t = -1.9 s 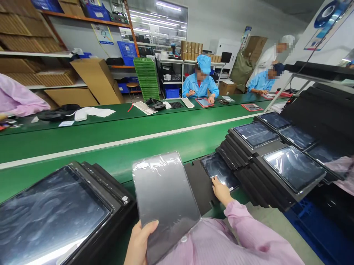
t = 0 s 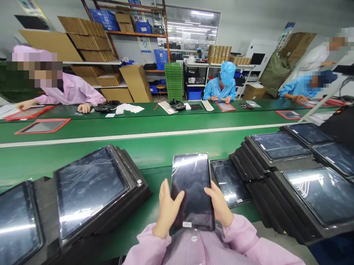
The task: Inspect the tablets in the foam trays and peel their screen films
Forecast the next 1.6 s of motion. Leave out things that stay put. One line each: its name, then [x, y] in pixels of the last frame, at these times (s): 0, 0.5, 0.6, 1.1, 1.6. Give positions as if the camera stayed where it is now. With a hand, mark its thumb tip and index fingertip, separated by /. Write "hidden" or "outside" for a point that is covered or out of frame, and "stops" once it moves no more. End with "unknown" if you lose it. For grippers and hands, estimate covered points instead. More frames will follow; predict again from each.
grey tablet in clear film: [230, 183] [230, 183] [230, 183] [221, 181] [236, 176]
grey tablet in clear film: [192, 191] [191, 191] [192, 189] [189, 192] [183, 179]
black foam tray: [213, 185] [213, 185] [218, 181] [212, 185] [227, 173]
left hand: [185, 195]/[178, 182] [184, 187]/[179, 184] [182, 189]/[175, 185] [177, 194]/[170, 190] [168, 177]/[167, 185]
right hand: [202, 189]/[198, 180] [232, 181]/[238, 176] [228, 182]/[238, 177] [224, 181]/[232, 174] [236, 174]/[237, 176]

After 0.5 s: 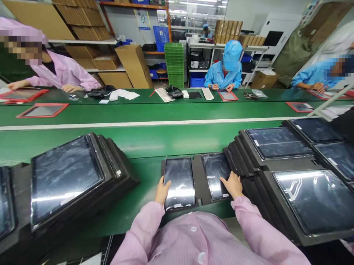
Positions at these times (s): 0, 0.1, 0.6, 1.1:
grey tablet in clear film: [217, 175] [217, 175] [208, 176] [219, 175]
grey tablet in clear film: [179, 183] [180, 181] [177, 183] [167, 173]
black foam tray: [199, 180] [200, 178] [193, 182] [204, 174]
left hand: [171, 179]/[168, 175] [170, 180]/[164, 175] [165, 185]/[159, 181] [153, 169]/[152, 177]
right hand: [222, 176]/[229, 171] [218, 177]/[229, 172] [214, 175]/[223, 168] [224, 171]/[226, 172]

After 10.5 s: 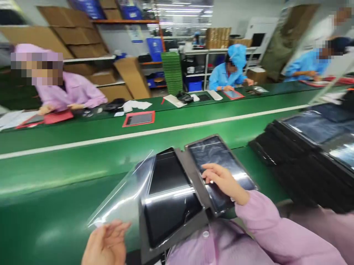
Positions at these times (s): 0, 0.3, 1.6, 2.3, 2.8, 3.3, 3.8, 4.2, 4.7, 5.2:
clear screen film with label: hidden [120, 222] [172, 213] [159, 211] [153, 198] [157, 189] [160, 182] stops
clear screen film with label: [221, 171] [221, 171] [221, 171] [221, 171] [221, 171] [221, 171] [221, 171] [221, 171] [221, 171] [208, 193]
right hand: [203, 173]/[199, 169] [202, 159]/[199, 156] [197, 206]/[185, 213] [173, 186]/[178, 185] [170, 184]/[175, 184] [185, 147]/[179, 139] [217, 186]/[207, 179] [224, 139]/[219, 135] [211, 141]/[212, 146] [251, 173]/[244, 179]

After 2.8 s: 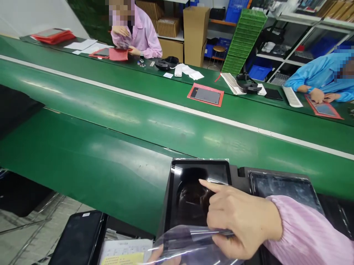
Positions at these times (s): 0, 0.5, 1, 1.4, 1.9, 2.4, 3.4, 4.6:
grey tablet in clear film: [288, 199] [288, 199] [288, 199] [288, 199] [288, 199] [288, 199] [288, 199] [205, 218]
clear screen film with label: [194, 247] [196, 220] [197, 201] [197, 201] [197, 201] [197, 201] [197, 201] hidden
clear screen film with label: [288, 199] [288, 199] [288, 199] [288, 199] [288, 199] outside [307, 255] [206, 226]
right hand: [217, 227]/[226, 234] [261, 182]/[255, 162] outside/[273, 251] [317, 191]/[304, 177] [292, 182]/[289, 189] outside [328, 233]/[323, 234] [223, 199]/[227, 199]

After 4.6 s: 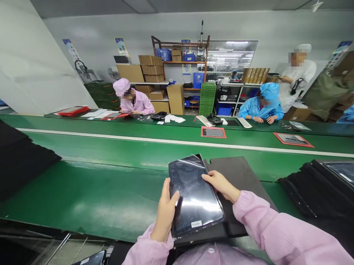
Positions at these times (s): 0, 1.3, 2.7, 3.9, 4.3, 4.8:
grey tablet in clear film: hidden [244, 210] [219, 190] [221, 189] [222, 191] [226, 202]
grey tablet in clear film: [194, 195] [240, 202] [224, 190] [226, 189] [227, 191] [232, 203]
left hand: [175, 189]/[169, 178] [219, 228]/[219, 202] [211, 156]/[210, 152] [215, 161]/[212, 152] [216, 162]/[212, 151] [218, 162]/[214, 148]
right hand: [200, 176]/[203, 178] [263, 209]/[253, 192] [216, 155]/[212, 153] [218, 160]/[213, 153] [217, 160]/[213, 152] [220, 162]/[213, 149]

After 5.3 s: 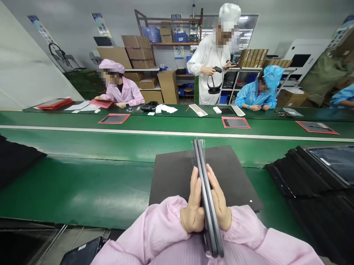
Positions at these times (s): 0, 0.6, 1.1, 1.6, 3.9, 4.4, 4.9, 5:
grey tablet in clear film: [204, 197] [204, 167] [205, 156] [211, 175] hidden hidden hidden hidden
grey tablet in clear film: [210, 197] [210, 167] [210, 157] [219, 175] [242, 128] [208, 161] [219, 174] [216, 174]
left hand: [199, 211]/[199, 182] [195, 126]/[202, 120] [195, 122]/[201, 120] [200, 150]/[198, 128] unknown
right hand: [213, 192]/[209, 174] [204, 131]/[198, 126] [201, 129]/[197, 123] unknown

